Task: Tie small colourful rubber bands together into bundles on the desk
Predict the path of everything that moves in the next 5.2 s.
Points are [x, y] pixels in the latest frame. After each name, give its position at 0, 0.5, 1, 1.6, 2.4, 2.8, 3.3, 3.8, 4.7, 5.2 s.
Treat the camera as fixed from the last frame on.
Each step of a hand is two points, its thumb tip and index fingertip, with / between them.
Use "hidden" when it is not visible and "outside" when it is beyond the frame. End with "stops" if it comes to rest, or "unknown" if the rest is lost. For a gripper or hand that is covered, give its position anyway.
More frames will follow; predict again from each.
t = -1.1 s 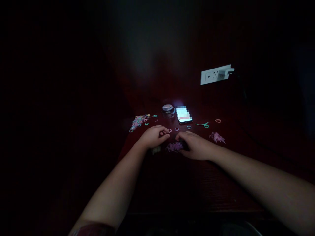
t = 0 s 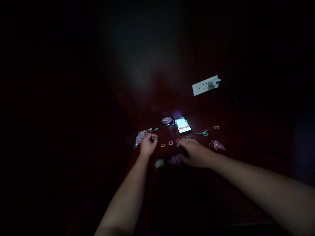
small purple rubber band: [158, 137] [173, 146] [175, 150] [175, 152] [173, 150] stops
left hand: [156, 138]/[157, 138] [171, 148]/[170, 147] [174, 150]/[176, 149] [174, 152]/[175, 150] [173, 151]/[173, 151] [173, 149]/[174, 150] [173, 148]/[173, 151] [174, 151]/[174, 151] stops
right hand: [182, 156]/[178, 149] [180, 151]/[175, 147] [179, 150]/[179, 151] [179, 151]/[180, 152] [178, 150]/[180, 152] [178, 149]/[180, 152] [178, 148]/[180, 152] [178, 150]/[178, 150] [179, 152]/[181, 155] [178, 150]/[178, 151]

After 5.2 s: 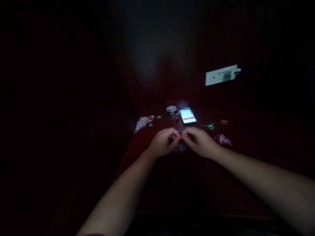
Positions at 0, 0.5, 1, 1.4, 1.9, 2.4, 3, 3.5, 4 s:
right hand: [183, 139]/[182, 140] [183, 140]/[182, 138] [184, 137]/[182, 140] [183, 138]/[181, 140] [183, 140]/[181, 142] [186, 138]/[184, 139] [185, 138]/[184, 139] [187, 137]/[186, 140] [190, 135]/[190, 138]

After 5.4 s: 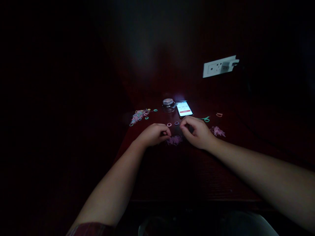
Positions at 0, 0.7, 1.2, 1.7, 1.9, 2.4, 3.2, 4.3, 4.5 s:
small pink rubber band: hidden hidden hidden hidden hidden [138, 120] [152, 120] [175, 124] [177, 126]
left hand: [169, 137]/[170, 136] [142, 127]/[140, 124] [142, 124]/[137, 122] [142, 125]/[140, 122] [140, 124]/[140, 121] [138, 124]/[138, 119] [151, 121]/[151, 119] [173, 126]/[174, 124] [175, 128]/[177, 126]

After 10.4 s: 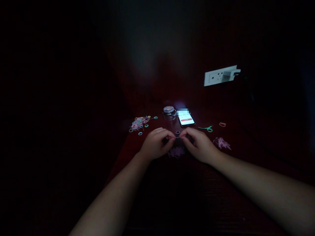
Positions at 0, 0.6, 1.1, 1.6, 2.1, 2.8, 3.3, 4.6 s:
small pink rubber band: [177, 137] [177, 138] [178, 138] [178, 139] [177, 138] [177, 138] [179, 138] [223, 140]
right hand: [182, 138]/[180, 140] [183, 138]/[182, 140] [183, 138]/[181, 141] [182, 139]/[182, 141] [183, 139]/[182, 142] [183, 137]/[183, 140] [184, 139]/[184, 142] [224, 142]/[228, 143]

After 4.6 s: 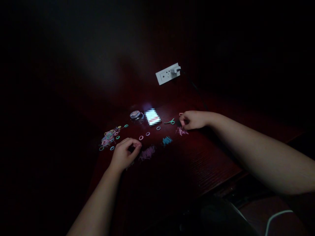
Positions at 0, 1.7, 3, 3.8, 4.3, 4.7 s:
small pink rubber band: hidden [125, 140] [143, 140] [145, 141] stops
left hand: [140, 146]/[140, 146] [121, 141]/[123, 140] [141, 144]/[141, 139] [142, 143]/[143, 140] [143, 144]/[144, 140] [143, 146]/[146, 143]

